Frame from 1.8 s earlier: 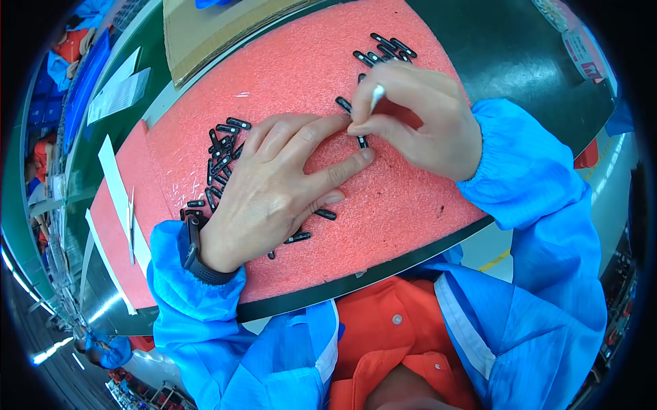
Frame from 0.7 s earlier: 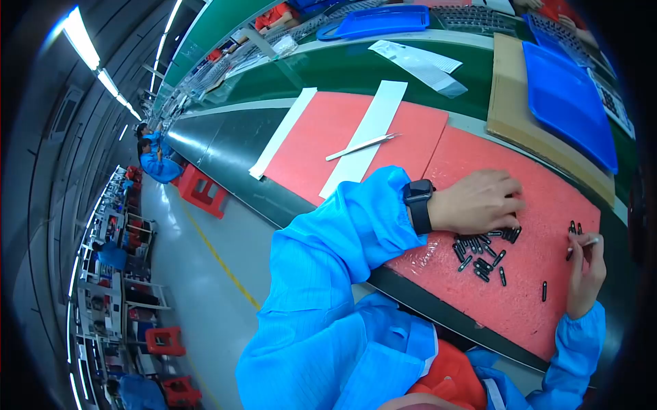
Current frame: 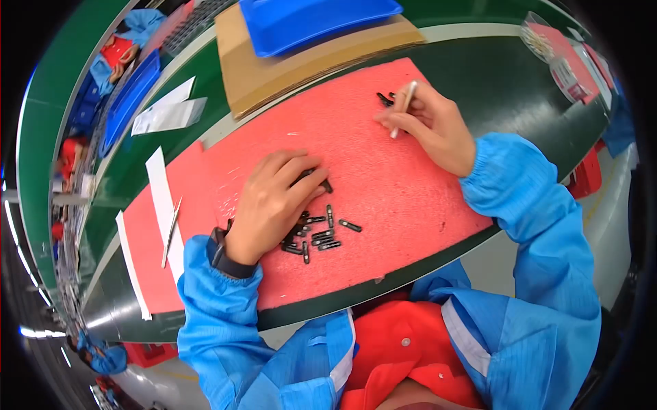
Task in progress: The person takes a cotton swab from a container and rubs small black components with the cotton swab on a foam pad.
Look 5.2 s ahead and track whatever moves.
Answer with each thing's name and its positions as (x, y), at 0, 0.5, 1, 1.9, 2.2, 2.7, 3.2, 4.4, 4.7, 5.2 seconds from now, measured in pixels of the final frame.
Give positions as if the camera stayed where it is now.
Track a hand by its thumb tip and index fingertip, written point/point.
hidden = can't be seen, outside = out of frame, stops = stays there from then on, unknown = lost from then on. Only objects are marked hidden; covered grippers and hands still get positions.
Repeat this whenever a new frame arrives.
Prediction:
double-tipped cotton swab: (403, 109) (429, 77) (374, 126) (366, 156) (370, 170) (380, 131) (377, 145) (385, 167) (384, 146) (378, 156)
large pile of black components: (310, 220) (316, 212) (311, 215) (295, 200) (295, 200) (295, 200) (295, 200) (301, 210) (291, 199) (286, 202)
black oblong component: hidden hidden (365, 179) (364, 178) (369, 173) (376, 164) (376, 164) hidden hidden hidden
black oblong component: hidden hidden hidden (342, 167) (342, 167) (357, 172) (373, 178) (373, 182) (380, 169) (380, 169)
black oblong component: hidden hidden hidden hidden hidden hidden hidden hidden (355, 174) (370, 185)
left hand: (316, 189)/(321, 173) (315, 198)/(326, 181) (330, 204)/(351, 177) (347, 212)/(369, 187) (349, 210)/(366, 186) (342, 197)/(359, 171) (358, 214)/(373, 182) (307, 213)/(297, 158) (360, 245)/(350, 172) (362, 245)/(374, 198)
right hand: (391, 116)/(398, 118) (422, 78)/(426, 78) (363, 144)/(367, 137) (359, 164)/(361, 157) (360, 183)/(363, 175) (368, 143)/(374, 134) (369, 157)/(375, 150) (367, 169)/(374, 166) (369, 152)/(376, 146) (370, 166)/(378, 157)

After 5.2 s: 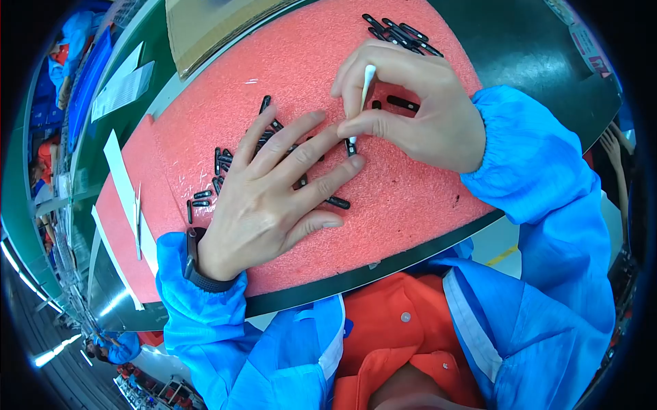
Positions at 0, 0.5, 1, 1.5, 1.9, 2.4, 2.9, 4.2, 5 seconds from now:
double-tipped cotton swab: (361, 104) (354, 126) (386, 99) outside (480, 15) stops
small bunch of black components: (401, 37) (401, 37) (401, 37) (401, 37) (417, 71) (395, 38) (392, 25) hidden hidden
left hand: (344, 227)/(358, 162) (347, 229)/(356, 161) (330, 214)/(341, 169) (328, 208)/(338, 171) (326, 200)/(340, 169) (327, 204)/(344, 172) (326, 201)/(345, 170) (327, 202)/(352, 165) (313, 192)/(332, 158)
right hand: (350, 120)/(361, 108) (351, 135)/(352, 125) (376, 114)/(385, 110) (461, 5)/outside (419, 72)/(390, 35) (370, 55)/(374, 39) (377, 32)/(383, 24) unknown

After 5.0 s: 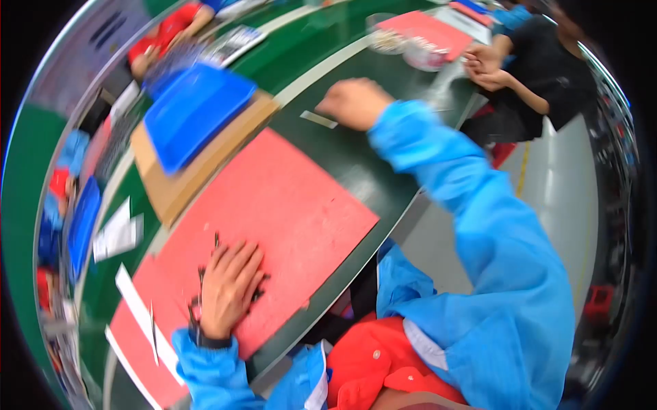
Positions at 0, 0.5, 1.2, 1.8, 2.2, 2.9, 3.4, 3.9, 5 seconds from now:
double-tipped cotton swab: (319, 119) (392, 15) hidden hidden hidden hidden hidden hidden hidden
double-tipped cotton swab: hidden hidden hidden (345, 64) (256, 189) (254, 191) (260, 205) (261, 208) (259, 214)
large pile of black components: (221, 282) (221, 282) (221, 282) (221, 282) (237, 280) (234, 266) stops
black oblong component: hidden hidden hidden hidden hidden (258, 220) (265, 225) (264, 227) (262, 206)
left hand: (257, 275)/(259, 253) (257, 274)/(258, 254) (201, 285)/(195, 269) (208, 292)/(202, 279) (235, 254)/(234, 242) (260, 256)/(263, 227) (271, 265)/(273, 234) (272, 265)/(271, 234) unknown
right hand: (325, 112)/(334, 108) (398, 15)/(402, 15) (416, 25)/(416, 23) (343, 43)/(332, 47) (247, 182)/(254, 194) (250, 206)/(250, 198) (261, 217)/(258, 211) (259, 218)/(258, 213) (261, 226)/(259, 219)

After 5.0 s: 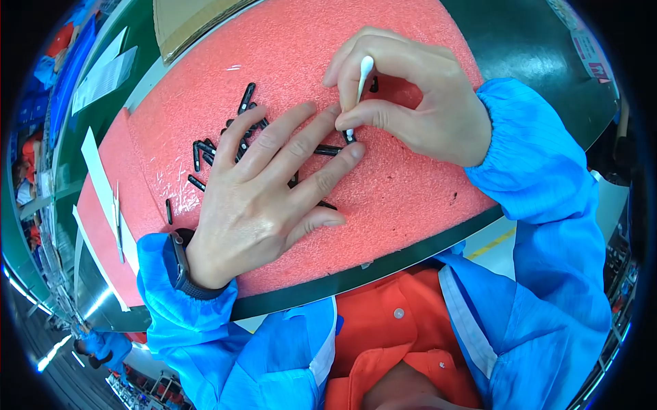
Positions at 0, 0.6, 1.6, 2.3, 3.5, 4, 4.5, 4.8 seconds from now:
double-tipped cotton swab: (358, 95) (366, 130) (360, 118) (404, 66) (389, 40) (385, 49) (367, 96) (374, 92)
large pile of black components: (246, 154) (246, 154) (246, 154) (279, 187) (278, 190) (263, 170) stops
right hand: (350, 117)/(358, 107) (345, 135)/(348, 132) (351, 132)/(359, 124) (389, 69)/(399, 67) (371, 59)/(345, 58) (375, 67)/(362, 47) (355, 112)/(363, 106) (356, 113)/(363, 104)

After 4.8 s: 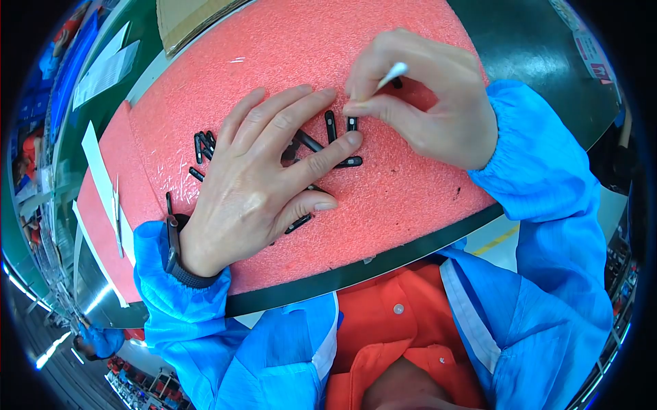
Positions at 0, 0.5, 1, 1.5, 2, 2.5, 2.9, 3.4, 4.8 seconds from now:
double-tipped cotton swab: (377, 88) (383, 70) (349, 96) (373, 130) (383, 99) (386, 89) (371, 91) (362, 104) (358, 75)
large pile of black components: (269, 164) (269, 164) (269, 164) (269, 164) (269, 164) (269, 164) (269, 164) (269, 164) (231, 181)
black oblong component: (352, 123) (369, 102) hidden hidden hidden hidden hidden hidden hidden
black oblong component: (331, 126) (345, 124) (335, 123) (349, 118) stops
left hand: (334, 208)/(350, 141) (332, 218)/(347, 141) (309, 222)/(311, 172) (205, 273)/(202, 255) (145, 297)/(143, 287) (150, 294)/(147, 282) (113, 372)/(82, 368) unknown
right hand: (359, 108)/(366, 99) (356, 94)/(367, 86) (337, 106)/(332, 107) (357, 130)/(357, 139) (369, 104)/(366, 108) (374, 93)/(370, 98) (363, 90)/(361, 101) (351, 119)/(359, 117) (343, 91)/(362, 79)

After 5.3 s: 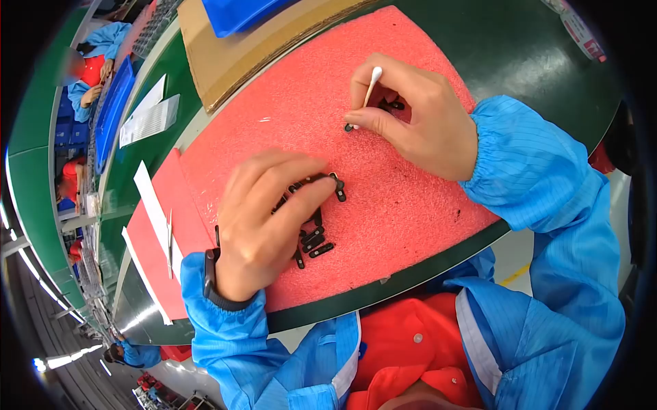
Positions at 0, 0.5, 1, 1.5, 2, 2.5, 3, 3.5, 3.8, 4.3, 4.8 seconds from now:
double-tipped cotton swab: (366, 98) (361, 107) (365, 99) (365, 126) (361, 138) (361, 126) (357, 152) (366, 165) (362, 144) (356, 141) (356, 155)
large pile of black components: (303, 215) (292, 205) (282, 212) (286, 205) (286, 205) (286, 205) (286, 205) (286, 205) (283, 213) (276, 206) (276, 206)
black oblong component: hidden hidden hidden (359, 164) (361, 167) (365, 152) (384, 137) hidden hidden hidden hidden
black oblong component: hidden hidden hidden (345, 179) (345, 179) (344, 186) (355, 183) (355, 189) (361, 170) (367, 136) hidden
black oblong component: hidden hidden hidden hidden hidden hidden hidden hidden (309, 180) (353, 184) (357, 186)
left hand: (311, 209)/(323, 178) (317, 240)/(328, 204) (342, 204)/(365, 169) (344, 219)/(360, 177) (355, 227)/(363, 179) (333, 256)/(350, 202) (352, 254)/(361, 193) (350, 252)/(358, 195) (333, 249)/(326, 193) (355, 260)/(358, 197) (356, 255)/(357, 196)
right hand: (354, 116)/(364, 103) (347, 126)/(355, 115) (351, 114)/(362, 102) (356, 145)/(364, 134) (357, 151)/(360, 144) (350, 142)/(357, 137) (353, 170)/(360, 161) (353, 184)/(354, 179) (347, 161)/(353, 155) (349, 161)/(353, 153) (354, 169)/(355, 163)

